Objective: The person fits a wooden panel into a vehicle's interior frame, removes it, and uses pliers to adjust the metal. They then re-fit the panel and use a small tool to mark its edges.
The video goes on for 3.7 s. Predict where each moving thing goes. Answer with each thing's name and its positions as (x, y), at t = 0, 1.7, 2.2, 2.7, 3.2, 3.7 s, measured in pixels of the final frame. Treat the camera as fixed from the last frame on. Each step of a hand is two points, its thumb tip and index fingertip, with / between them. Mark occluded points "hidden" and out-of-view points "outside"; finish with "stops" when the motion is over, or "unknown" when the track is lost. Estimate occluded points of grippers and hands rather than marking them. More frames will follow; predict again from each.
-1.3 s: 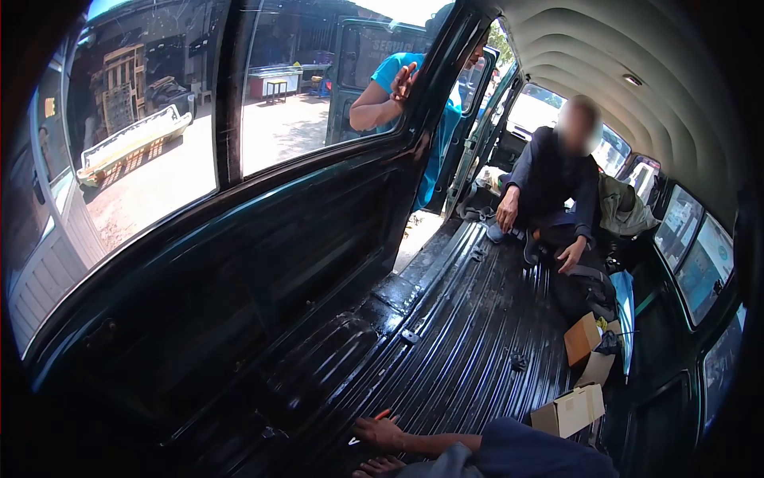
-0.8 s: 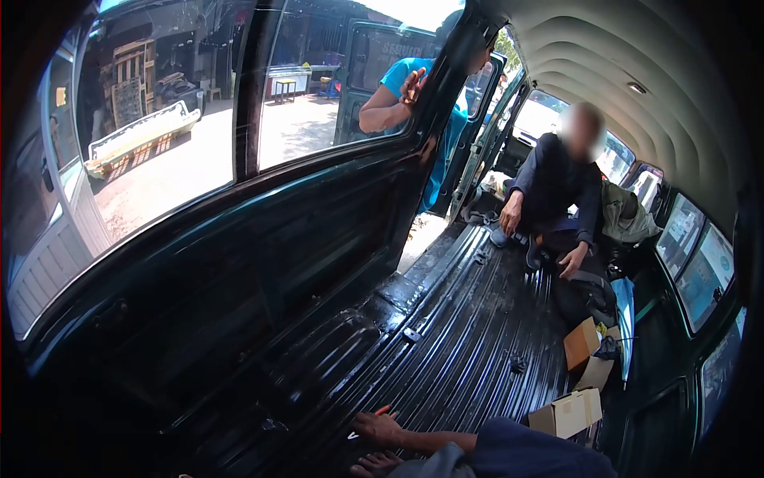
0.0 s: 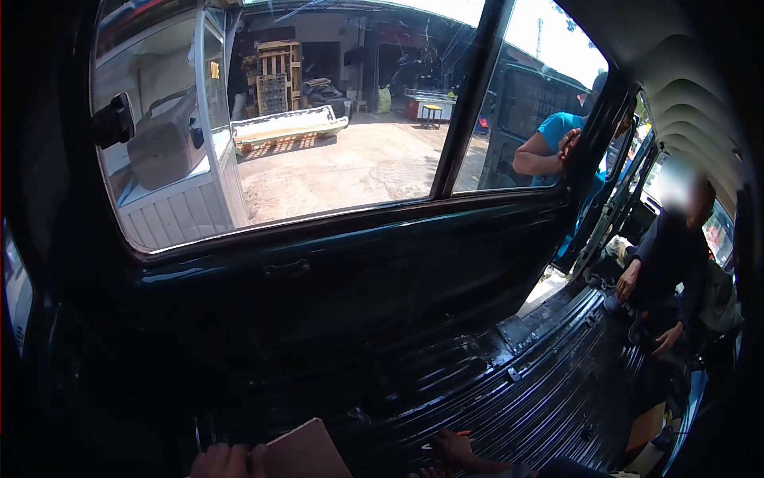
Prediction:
rectangular brown plywood panel: (298, 455) hidden hidden (316, 464) (357, 335) (350, 327)

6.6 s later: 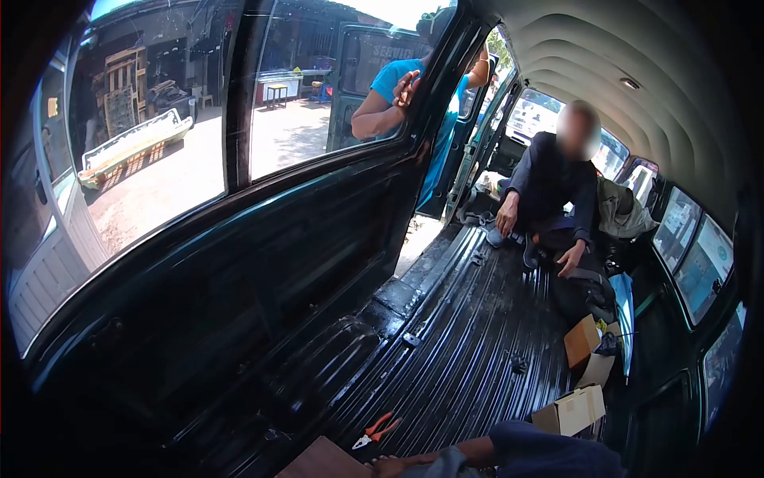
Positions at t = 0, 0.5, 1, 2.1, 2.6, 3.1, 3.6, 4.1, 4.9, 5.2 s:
rectangular brown plywood panel: hidden hidden hidden (234, 336) (221, 318) (219, 318) (249, 402) (265, 425) (307, 419) (339, 418)

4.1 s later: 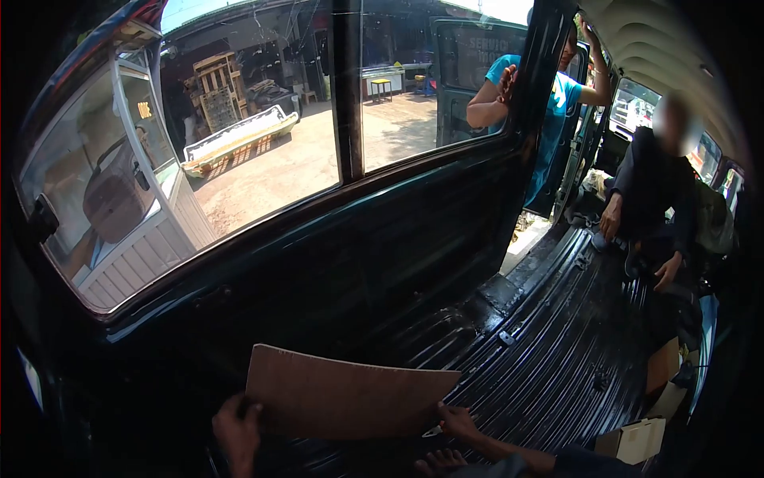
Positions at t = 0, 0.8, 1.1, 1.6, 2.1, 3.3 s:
rectangular brown plywood panel: (346, 398) (388, 397) (418, 402) (451, 410) (456, 411) (447, 410)
left hand: (258, 410)/(247, 396) (341, 420)/(322, 400) (382, 438)/(361, 417) (412, 453)/(399, 434) (411, 454)/(398, 436) (387, 454)/(382, 439)
right hand: (441, 402)/(437, 417) (427, 454)/(434, 445) (422, 462)/(424, 442) (436, 440)/(427, 429) (436, 431)/(424, 422) (421, 458)/(418, 439)

